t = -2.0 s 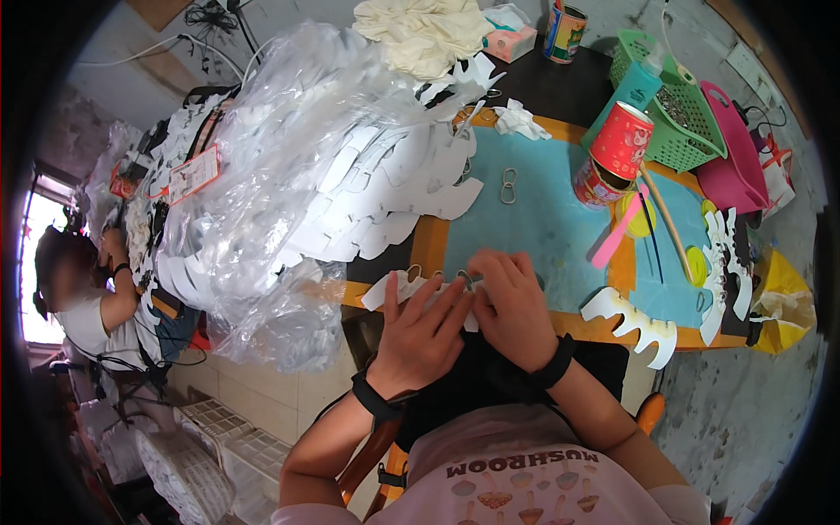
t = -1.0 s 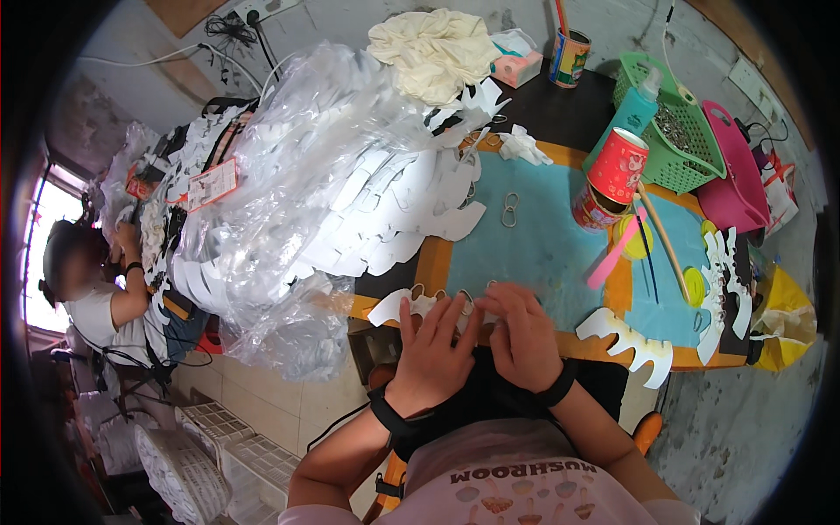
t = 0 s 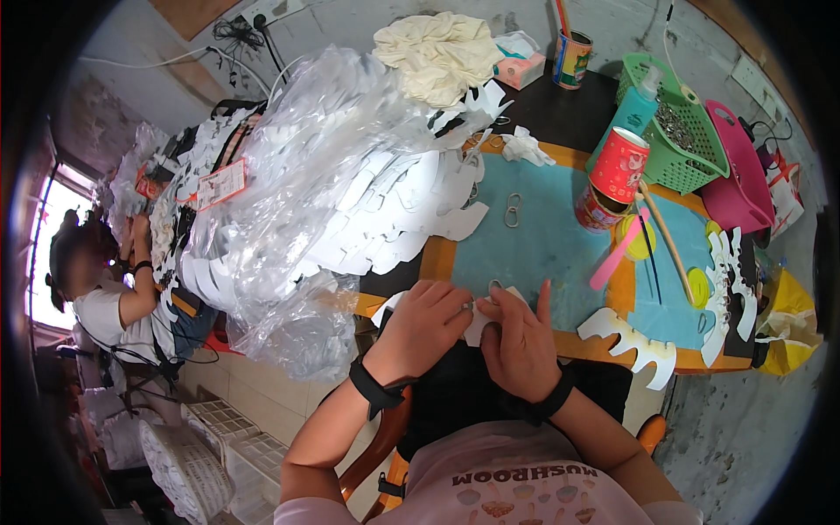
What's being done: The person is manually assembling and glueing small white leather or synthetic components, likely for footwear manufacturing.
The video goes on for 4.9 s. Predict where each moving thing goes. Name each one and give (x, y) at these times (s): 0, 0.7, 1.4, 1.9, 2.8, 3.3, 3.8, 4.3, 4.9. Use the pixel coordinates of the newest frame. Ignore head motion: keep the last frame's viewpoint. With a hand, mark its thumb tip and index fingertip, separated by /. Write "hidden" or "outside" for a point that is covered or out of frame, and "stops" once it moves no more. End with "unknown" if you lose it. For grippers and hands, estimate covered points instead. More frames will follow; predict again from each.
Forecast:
left hand: (455, 329)/(473, 310) (456, 313)/(451, 302) (452, 310)/(443, 312) (446, 307)/(425, 293) (448, 342)/(458, 310) (455, 323)/(463, 308) (448, 326)/(455, 314) (434, 347)/(452, 324) (454, 347)/(463, 327)
right hand: (493, 330)/(493, 295) (490, 338)/(471, 316) (478, 337)/(469, 301) (482, 344)/(469, 306) (483, 338)/(481, 311) (481, 328)/(475, 309) (486, 330)/(479, 317) (493, 349)/(483, 325) (485, 348)/(476, 318)

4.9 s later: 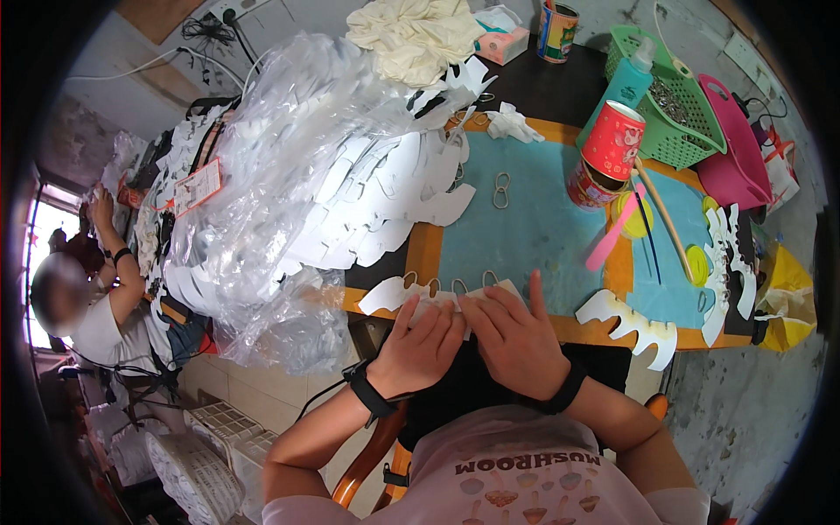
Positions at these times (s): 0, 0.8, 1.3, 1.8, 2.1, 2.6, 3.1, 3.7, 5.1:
left hand: (448, 337)/(456, 315) (448, 341)/(459, 311) (452, 342)/(457, 306) (447, 345)/(456, 313) (438, 345)/(454, 314) (459, 324)/(458, 300) (449, 338)/(458, 316) (449, 346)/(459, 315) (465, 356)/(464, 317)
right hand: (480, 336)/(469, 306) (478, 317)/(469, 290) (489, 331)/(471, 289) (487, 338)/(475, 298) (486, 331)/(468, 297) (481, 320)/(474, 305) (474, 342)/(474, 319) (478, 337)/(475, 318) (489, 330)/(482, 285)

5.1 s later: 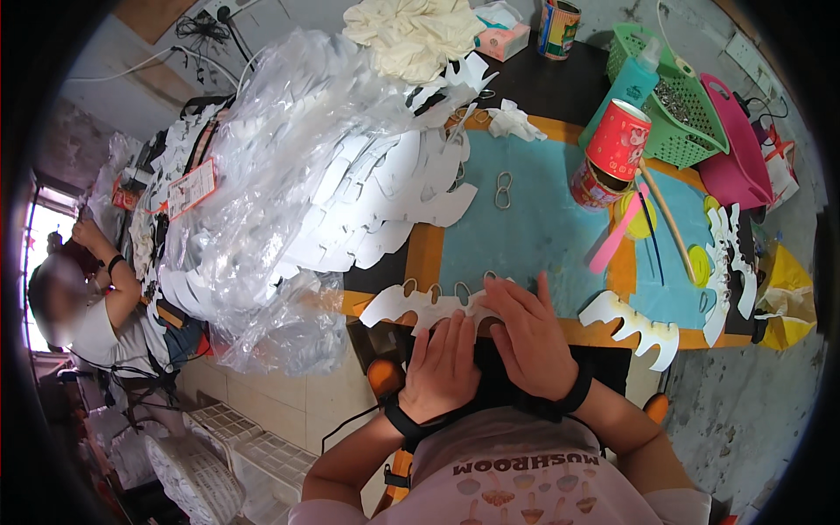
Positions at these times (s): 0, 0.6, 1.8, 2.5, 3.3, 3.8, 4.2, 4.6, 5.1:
small oval metal ring: (504, 181) (504, 181) (504, 181) hidden hidden hidden hidden (619, 299) (618, 297)
small oval metal ring: (503, 198) (503, 198) (503, 198) (585, 250) (672, 320) (658, 315) (648, 311) (638, 308) (644, 303)
left hand: (466, 357)/(465, 318) (460, 358)/(460, 325) (414, 325)/(407, 335) (488, 183)/(486, 172) (658, 314)/(676, 285) (623, 286)/(629, 266) (612, 289)/(610, 278) (610, 284)/(608, 276) (604, 285)/(604, 278)
right hand: (492, 332)/(484, 287) (493, 332)/(485, 287) (483, 338)/(480, 301) (702, 375)/(705, 359) (680, 323)/(702, 283) (657, 302)/(651, 294) (630, 301)/(626, 298) (632, 309)/(633, 305) (675, 341)/(684, 329)

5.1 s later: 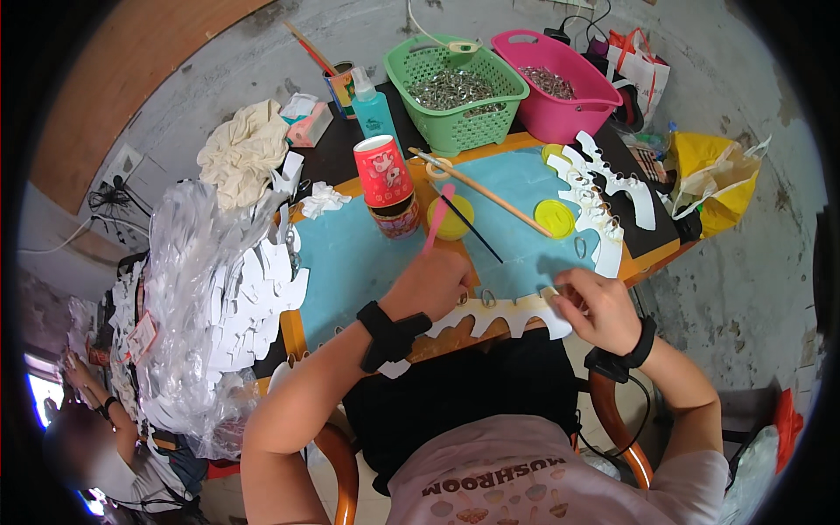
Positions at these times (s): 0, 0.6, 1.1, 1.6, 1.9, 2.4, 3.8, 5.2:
small oval metal ring: (463, 297) (444, 295) stops
larger oval metal ring: hidden hidden hidden hidden hidden (575, 228) (496, 286) (496, 286)
left hand: (462, 290)/(460, 284) (441, 346)/(441, 326) (445, 358)/(433, 332) (438, 364)/(421, 340) (431, 379)/(421, 357) (433, 385)/(424, 367) (513, 354)/(510, 328) (528, 374)/(527, 353)
right hand: (558, 302)/(563, 286) (566, 318)/(568, 309) (560, 275)/(565, 267) (604, 120)/(604, 117) (565, 97)/(562, 95) (584, 242)/(570, 236) (495, 261)/(490, 258) (423, 168)/(410, 164)

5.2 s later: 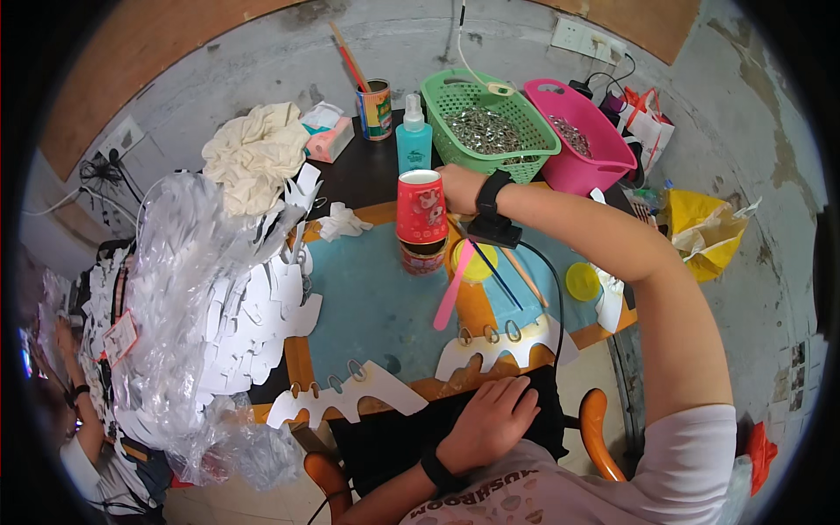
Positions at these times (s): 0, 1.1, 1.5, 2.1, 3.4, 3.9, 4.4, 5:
thin blue glue brush: (496, 273) (496, 273) (496, 273) (496, 273) (497, 267) (511, 216) (471, 243) (530, 227)
left hand: (533, 412)/(534, 393) (514, 425)/(515, 406) (417, 438)/(413, 425) (357, 434)/(347, 415) (351, 431)/(344, 413) (359, 435)/(355, 419) (361, 437)/(357, 421) (326, 426)/(316, 408)
right hand: (438, 203)/(426, 196) (537, 312)/(533, 305) (517, 399)/(514, 387) (388, 414)/(375, 390) (529, 280)/(513, 274) (536, 245)/(526, 232) (478, 250)/(476, 239) (549, 223)/(539, 223)

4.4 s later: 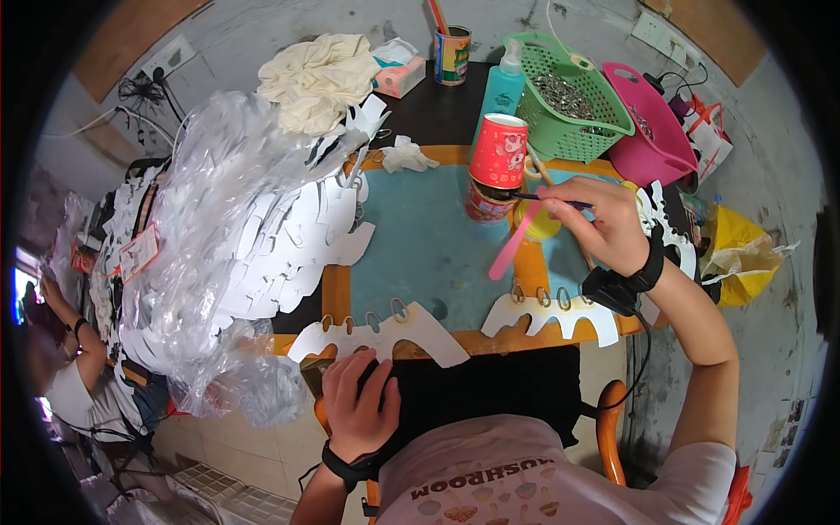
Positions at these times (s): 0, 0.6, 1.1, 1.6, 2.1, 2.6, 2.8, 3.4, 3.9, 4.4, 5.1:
thin blue glue brush: (545, 198) (605, 196) (427, 242) (351, 280) (344, 277) (339, 285) (337, 281) (332, 288) (335, 300) (343, 296) (646, 199)
left hand: (386, 384)/(387, 366) (350, 367)/(344, 347) (364, 345)/(347, 328) (372, 347)/(359, 339) (371, 348)/(354, 337) (373, 348)/(363, 344) (372, 347)/(362, 343) (374, 346)/(362, 342) (372, 347)/(363, 343) (372, 346)/(359, 342) (355, 345)/(342, 350)
right hand: (552, 206)/(551, 196) (626, 195)/(615, 194) (469, 214)/(458, 217) (359, 267)/(360, 269) (348, 267)/(353, 265) (345, 272)/(352, 270) (340, 273)/(348, 269) (332, 283)/(338, 273) (352, 304)/(346, 292) (364, 293)/(353, 283) (670, 212)/(673, 210)

